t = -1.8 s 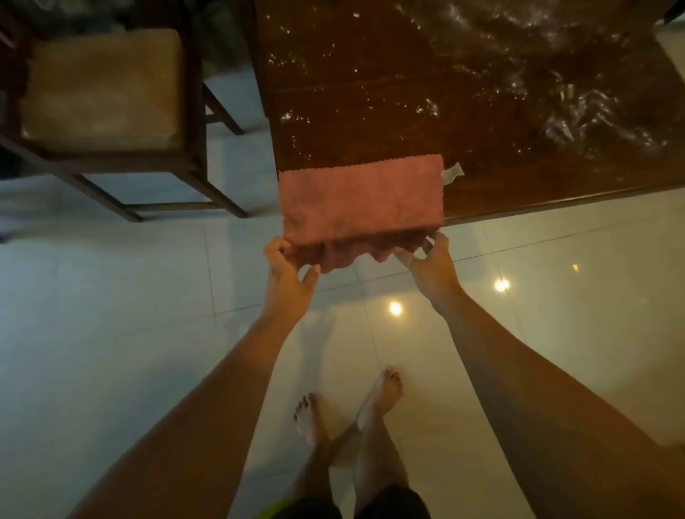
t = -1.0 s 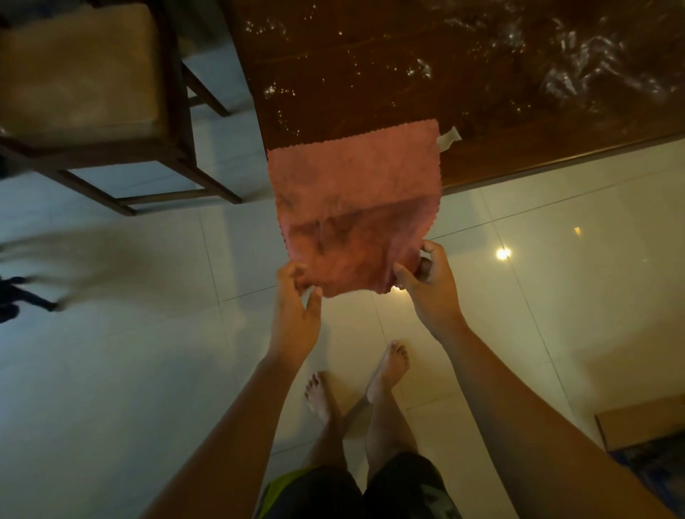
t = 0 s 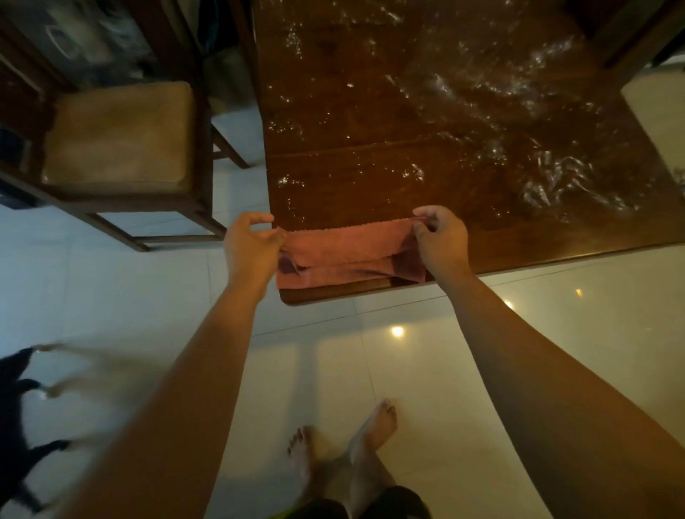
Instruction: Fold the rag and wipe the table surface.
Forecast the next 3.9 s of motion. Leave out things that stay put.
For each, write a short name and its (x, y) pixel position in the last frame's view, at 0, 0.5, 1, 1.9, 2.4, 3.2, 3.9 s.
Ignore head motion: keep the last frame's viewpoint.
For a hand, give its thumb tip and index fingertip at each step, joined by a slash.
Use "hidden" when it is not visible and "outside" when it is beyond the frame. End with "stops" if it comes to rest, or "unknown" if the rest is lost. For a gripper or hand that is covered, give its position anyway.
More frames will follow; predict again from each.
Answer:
pink rag: (349, 254) (350, 253) (345, 253) (383, 240) (420, 245) (372, 249) (383, 218)
left hand: (283, 231)/(270, 213) (284, 255)/(261, 239) (288, 249)/(266, 241) (369, 209)/(366, 195) (417, 233)/(418, 215) (369, 255)/(359, 227) (350, 207)/(354, 178)
right hand: (420, 222)/(417, 208) (415, 235)/(418, 222) (386, 237)/(383, 219) (388, 235)/(385, 213) (440, 231)/(439, 202) (380, 259)/(379, 235) (379, 236)/(371, 215)

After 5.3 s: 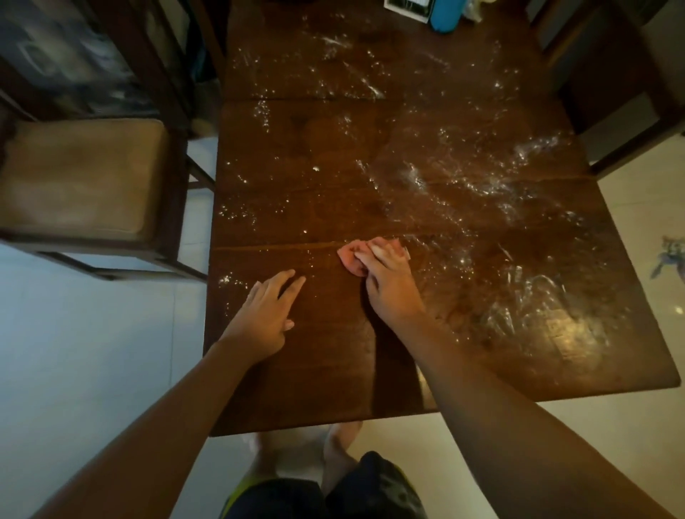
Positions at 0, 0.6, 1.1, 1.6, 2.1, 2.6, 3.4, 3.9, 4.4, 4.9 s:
pink rag: (369, 255) (305, 265) (306, 223) (333, 275) (302, 313) (403, 280) (450, 261) (440, 251) (413, 219) (379, 213)
left hand: (292, 320)/(302, 271) (309, 341)/(306, 305) (302, 340)/(304, 303) (297, 347)/(295, 306) (266, 312)/(291, 277) (301, 284)/(325, 250) (332, 272)/(339, 223) (330, 273)/(338, 223) stops
right hand: (372, 274)/(360, 250) (315, 287)/(294, 274) (315, 237)/(294, 221) (335, 294)/(321, 276) (298, 338)/(286, 305) (388, 293)/(393, 262) (452, 279)/(442, 255) (442, 269)/(432, 242) (409, 240)/(395, 213) (383, 236)/(358, 215)

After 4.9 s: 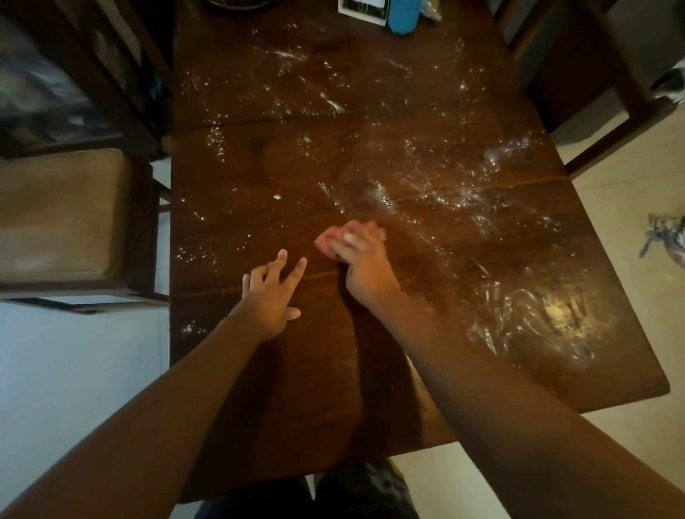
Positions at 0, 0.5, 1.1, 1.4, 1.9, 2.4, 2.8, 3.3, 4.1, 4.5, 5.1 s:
pink rag: (347, 239) (330, 242) (332, 186) (296, 216) (367, 238) (430, 232) (413, 237) (381, 321) (404, 360) (410, 284) (397, 242)
left hand: (295, 311)/(303, 257) (298, 310)/(300, 255) (298, 310)/(302, 254) (299, 311)/(302, 254) (297, 309)/(300, 253) (297, 308)/(299, 252) (297, 309)/(299, 252) (298, 306)/(301, 252) (300, 309)/(300, 257) (302, 302)/(311, 261) (335, 250)/(334, 209)
right hand: (353, 263)/(326, 242) (335, 267)/(317, 253) (336, 199)/(322, 186) (306, 227)/(289, 222) (373, 253)/(359, 242) (426, 250)/(416, 223) (413, 254)/(401, 234) (390, 339)/(375, 324) (407, 377)/(401, 354) (413, 294)/(403, 276) (404, 253)/(383, 242)

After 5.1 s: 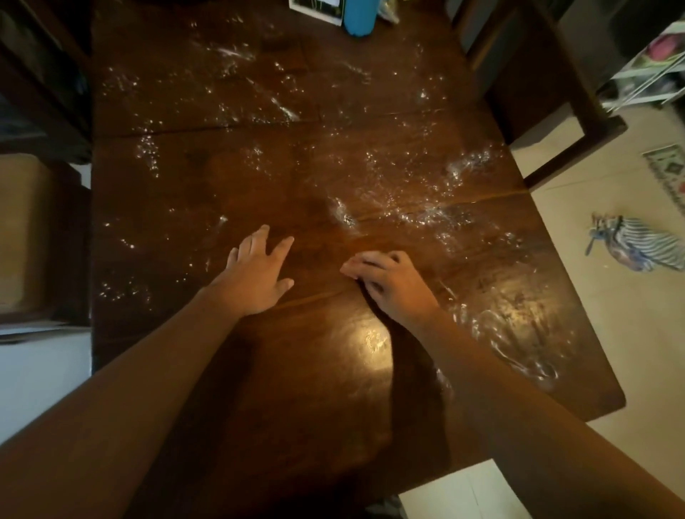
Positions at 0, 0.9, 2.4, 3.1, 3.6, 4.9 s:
pink rag: (360, 265) (375, 223) (320, 252) (370, 216) (337, 213) (259, 205)
left hand: (292, 278)/(290, 231) (289, 277)/(292, 226) (291, 275)/(277, 221) stops
right hand: (368, 277)/(345, 265) (383, 235)/(366, 222) (328, 264)/(306, 259) (377, 228)/(358, 215) (349, 225)/(327, 212) (273, 216)/(245, 209)

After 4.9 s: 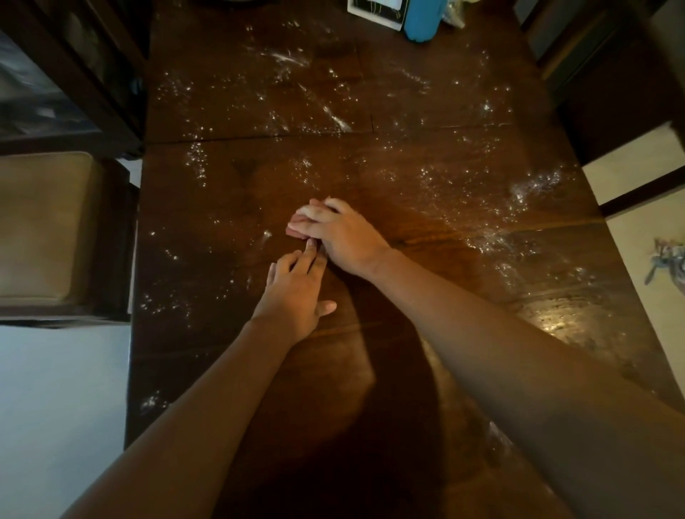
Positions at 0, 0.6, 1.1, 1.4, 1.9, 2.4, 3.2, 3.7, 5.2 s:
pink rag: (305, 222) (331, 164) (331, 161) (288, 190) (336, 193) (347, 209) (395, 239) (389, 227) (343, 190)
right hand: (319, 234)/(290, 225) (350, 163)/(323, 159) (347, 167)/(323, 154) (306, 197)/(276, 193) (355, 197)/(323, 190) (363, 215)/(337, 208) (402, 256)/(379, 244) (398, 237)/(376, 232) (359, 197)/(334, 200)

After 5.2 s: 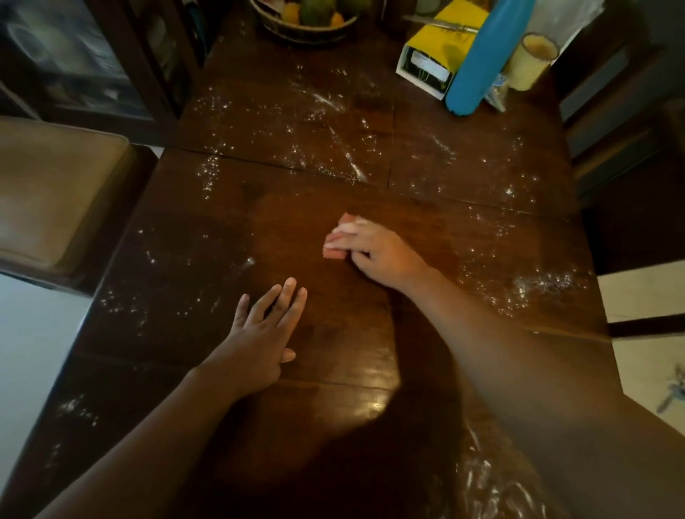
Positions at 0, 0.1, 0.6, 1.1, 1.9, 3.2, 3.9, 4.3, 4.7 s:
pink rag: (339, 238) (381, 202) (324, 206) (309, 190) (264, 205) (211, 352) (263, 430) (432, 400) (458, 443)
left hand: (291, 353)/(306, 287) (290, 353)/(304, 288) (292, 352)/(306, 287) (291, 350)/(306, 286) (290, 350)/(307, 286) (169, 477)/(201, 421) (176, 481)/(205, 416) (234, 466)/(259, 404) (321, 414)/(343, 360)
right hand: (353, 249)/(327, 245) (394, 214)/(371, 202) (342, 214)/(314, 210) (323, 197)/(303, 194) (276, 215)/(256, 215) (229, 359)/(197, 356) (267, 460)/(245, 436) (442, 425)/(427, 391) (454, 467)/(448, 431)

